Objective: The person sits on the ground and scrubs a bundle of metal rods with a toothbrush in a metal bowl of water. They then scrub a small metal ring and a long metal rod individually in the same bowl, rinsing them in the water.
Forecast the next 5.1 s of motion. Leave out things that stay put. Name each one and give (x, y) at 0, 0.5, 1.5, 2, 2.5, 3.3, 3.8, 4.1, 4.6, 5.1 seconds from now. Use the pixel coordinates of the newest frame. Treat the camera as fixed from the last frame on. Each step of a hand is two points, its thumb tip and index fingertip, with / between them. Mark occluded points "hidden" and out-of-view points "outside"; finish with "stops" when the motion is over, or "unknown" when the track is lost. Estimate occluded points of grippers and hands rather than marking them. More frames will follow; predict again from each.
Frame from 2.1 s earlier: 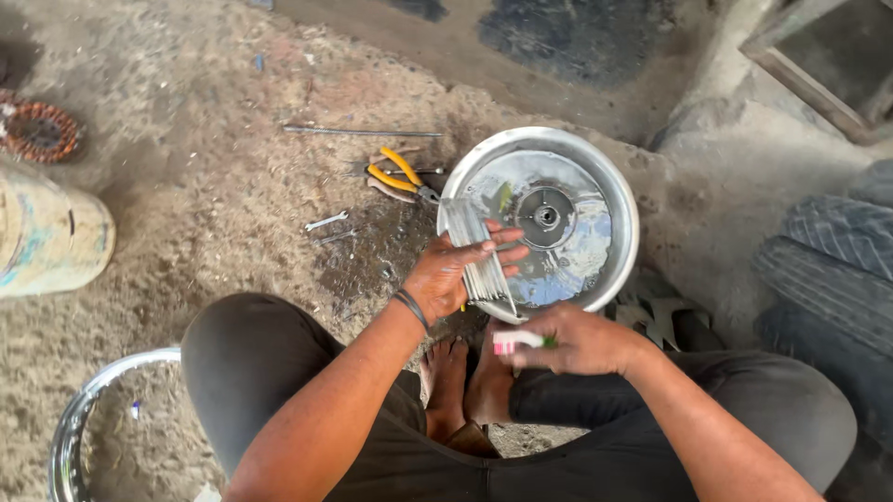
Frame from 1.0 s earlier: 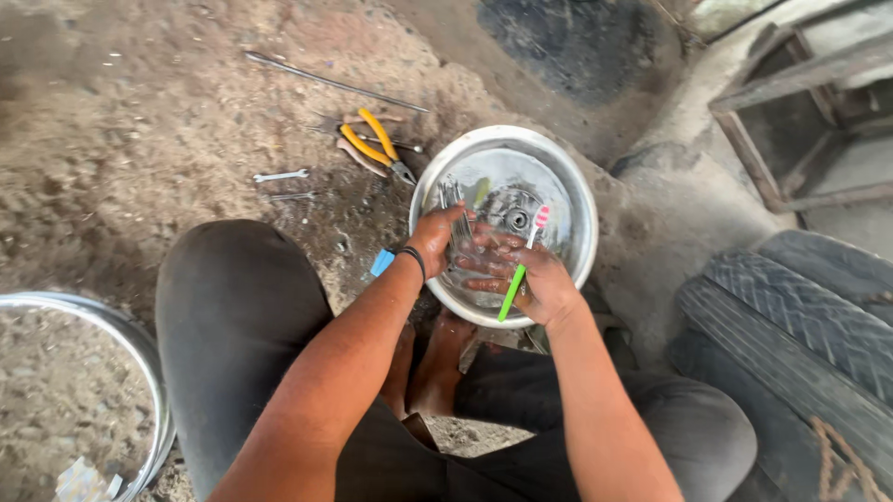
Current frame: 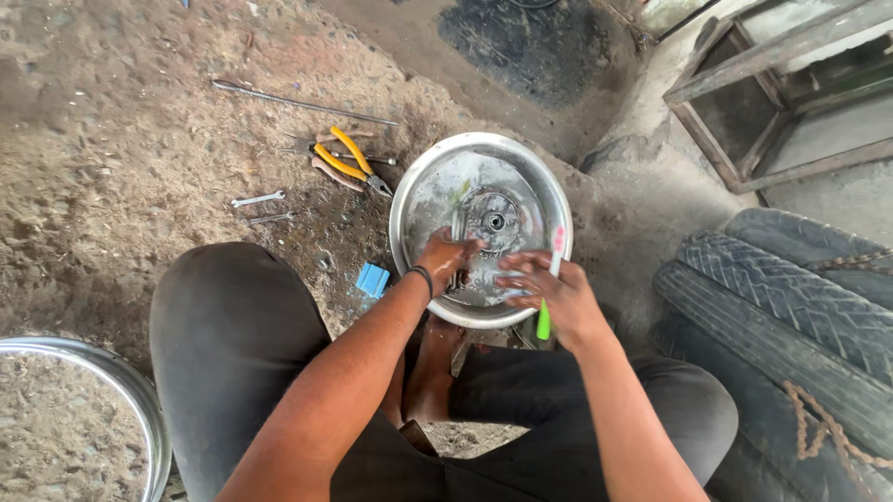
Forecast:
bundle of metal spokes: (459, 248) (478, 250) (515, 249) (508, 245) (514, 202) (237, 320) (212, 312) (206, 303) (193, 308) hidden
green and white toothbrush: (551, 283) (587, 289) (627, 257) (593, 247) (603, 242) (559, 267) (555, 278) (548, 282) (562, 269) (444, 291)
left hand: (481, 239)/(469, 235) (501, 247)/(482, 252) (518, 256)/(514, 243) (508, 253)/(507, 235) (530, 211)/(507, 206) (259, 327)/(233, 323) (215, 330)/(217, 326) (199, 314)/(203, 312) (188, 293)/(185, 302) (355, 129)/(354, 124)
right hand: (527, 265)/(512, 259) (565, 260)/(554, 262) (593, 257)/(595, 231) (585, 243)/(591, 227) (574, 241)/(565, 243) (532, 268)/(525, 266) (531, 278)/(522, 275) (524, 280)/(516, 277) (535, 263)/(530, 262) (454, 301)/(451, 288)

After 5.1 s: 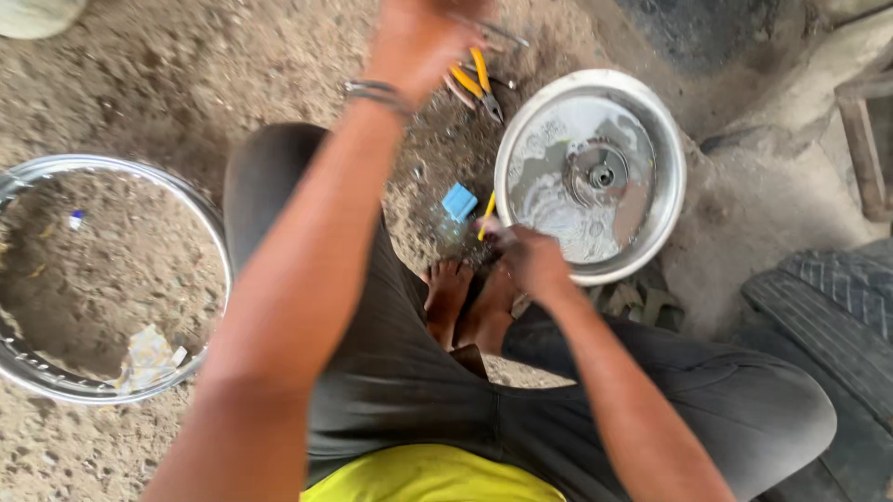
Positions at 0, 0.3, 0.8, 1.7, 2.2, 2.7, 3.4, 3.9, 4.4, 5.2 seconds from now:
green and white toothbrush: (502, 234) (478, 216) (464, 221) (793, 234) (802, 231) (779, 242) (719, 274) (692, 221) (737, 226) (729, 242)
single metal spoke: hidden hidden hidden hidden hidden hidden (673, 225) (676, 154) (648, 179) (639, 208)
left hand: (467, 23)/(468, 19) (508, 101)/(491, 87) (523, 111)/(508, 95) (556, 225)/(560, 215) (549, 221)/(543, 220) (569, 196)/(568, 192) (655, 206)/(652, 211) (648, 184)/(639, 192) (635, 188)/(643, 185) (642, 215)/(640, 216)
right hand: (510, 246)/(510, 233) (461, 228)/(485, 216) (451, 222)/(463, 233) (769, 223)/(779, 237) (783, 224)/(789, 241) (753, 241)/(767, 261) (687, 261)/(695, 248) (665, 232)/(666, 231) (733, 233)/(745, 227) (722, 250)/(732, 241)

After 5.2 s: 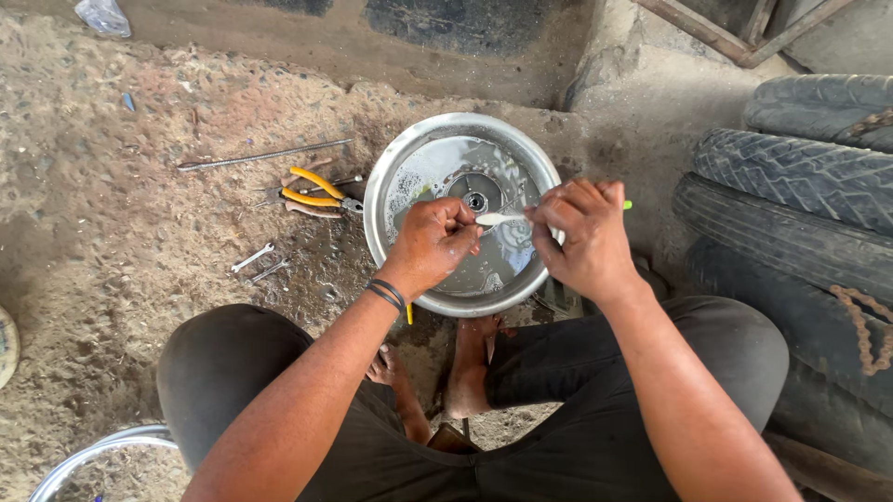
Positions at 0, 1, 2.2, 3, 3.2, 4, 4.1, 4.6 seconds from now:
green and white toothbrush: (553, 212) (560, 210) (559, 207) (590, 193) (576, 195) (570, 201) (570, 203) (564, 206)
single metal spoke: (472, 226) (473, 225) (477, 224) (495, 218) (491, 219) (488, 225) stops
right hand: (555, 219)/(551, 213) (558, 210)/(559, 211) (553, 211)/(558, 212) (562, 208)/(569, 206) (563, 209)/(567, 211) (563, 213)/(563, 212) (551, 216)/(553, 216) (547, 219)/(549, 216)

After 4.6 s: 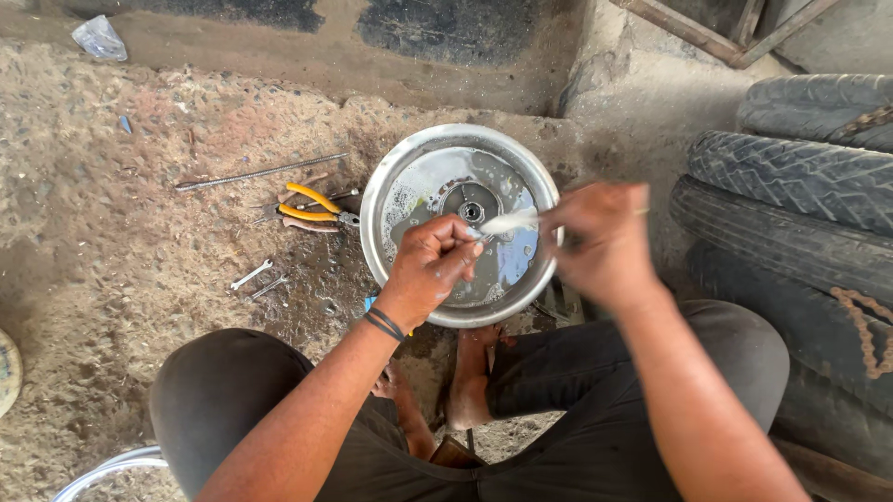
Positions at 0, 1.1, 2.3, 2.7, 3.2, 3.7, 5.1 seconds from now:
green and white toothbrush: (561, 218) (563, 205) (556, 209) (555, 208) (564, 203) (580, 190) (555, 224)
single metal spoke: (481, 238) (483, 231) (482, 232) (482, 231) (489, 230) (490, 222) (477, 293)
left hand: (479, 246)/(470, 250) (476, 245)/(461, 249) (476, 243)/(466, 254) (474, 242)/(469, 255) (472, 237)/(481, 257) (466, 235)/(479, 257) (506, 244)/(524, 238)
right hand: (545, 230)/(546, 228) (540, 229)/(543, 227) (535, 227)/(539, 228) (540, 232)/(542, 228) (544, 222)/(547, 221) (564, 203)/(572, 202) (556, 208)/(561, 215)

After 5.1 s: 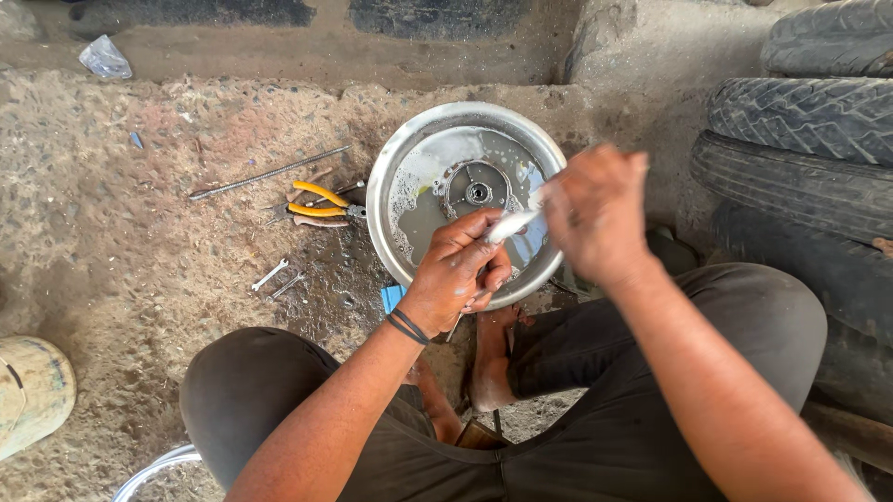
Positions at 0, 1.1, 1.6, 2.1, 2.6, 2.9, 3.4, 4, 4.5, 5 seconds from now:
green and white toothbrush: (551, 204) (548, 225) (550, 222) (557, 212) (571, 207) (570, 209) (555, 215) (570, 200) (548, 229) (519, 236)
single metal spoke: (474, 283) (511, 204) (514, 204) (509, 222) (504, 224) (501, 226) (495, 228) (505, 226) (468, 210) (461, 187)
left hand: (499, 230)/(518, 222) (497, 237)/(513, 249) (495, 236)/(508, 254) (501, 239)/(509, 249) (501, 242)/(494, 247) (495, 240)/(480, 246) (497, 238)/(493, 251) (493, 238)/(503, 256) (464, 228)/(467, 222) (475, 222)/(480, 227)
right hand: (551, 187)/(557, 193) (549, 177)/(562, 206) (553, 171)/(560, 206) (556, 174)/(561, 206) (558, 183)/(566, 215) (546, 189)/(557, 220) (548, 184)/(555, 218) (558, 171)/(568, 207) (514, 232)/(521, 197) (493, 245)/(493, 248)

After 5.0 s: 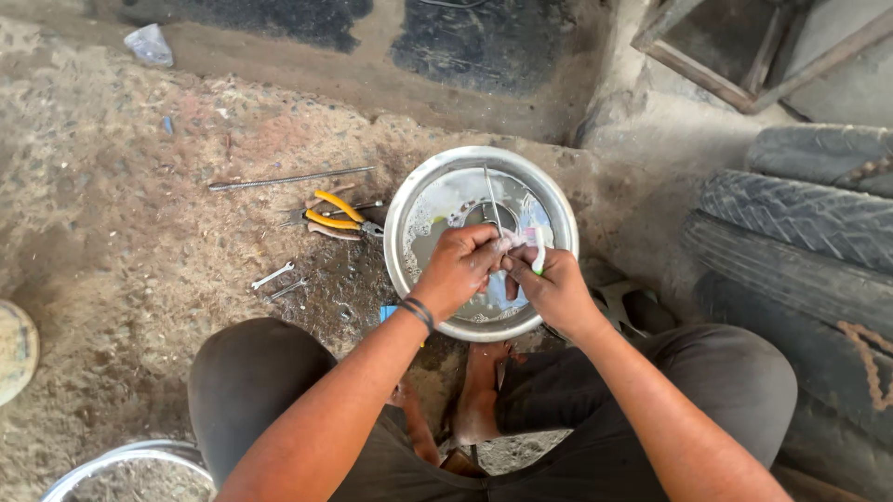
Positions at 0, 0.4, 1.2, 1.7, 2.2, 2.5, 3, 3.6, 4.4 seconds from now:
green and white toothbrush: (539, 261) (520, 310) (574, 219) (562, 216) (590, 201) (601, 197) (584, 202) (594, 198) (625, 185)
single metal spoke: (494, 206) (494, 201) (511, 226) (502, 227) (509, 230) (516, 229) (509, 227) (515, 227) (506, 223)
left hand: (503, 240)/(506, 246) (482, 235)/(491, 238) (484, 247)/(510, 220) (485, 248)/(508, 222) (485, 246)/(493, 256) (486, 246)/(494, 255) (486, 247)/(493, 257) (487, 246)/(495, 258) (480, 240)/(484, 257)
right hand: (513, 265)/(512, 268) (530, 313)/(515, 296) (574, 230)/(575, 222) (562, 228)/(562, 223) (581, 213)/(588, 210) (591, 209)/(595, 204) (581, 215)/(591, 213) (578, 212)/(591, 206) (613, 192)/(624, 188)

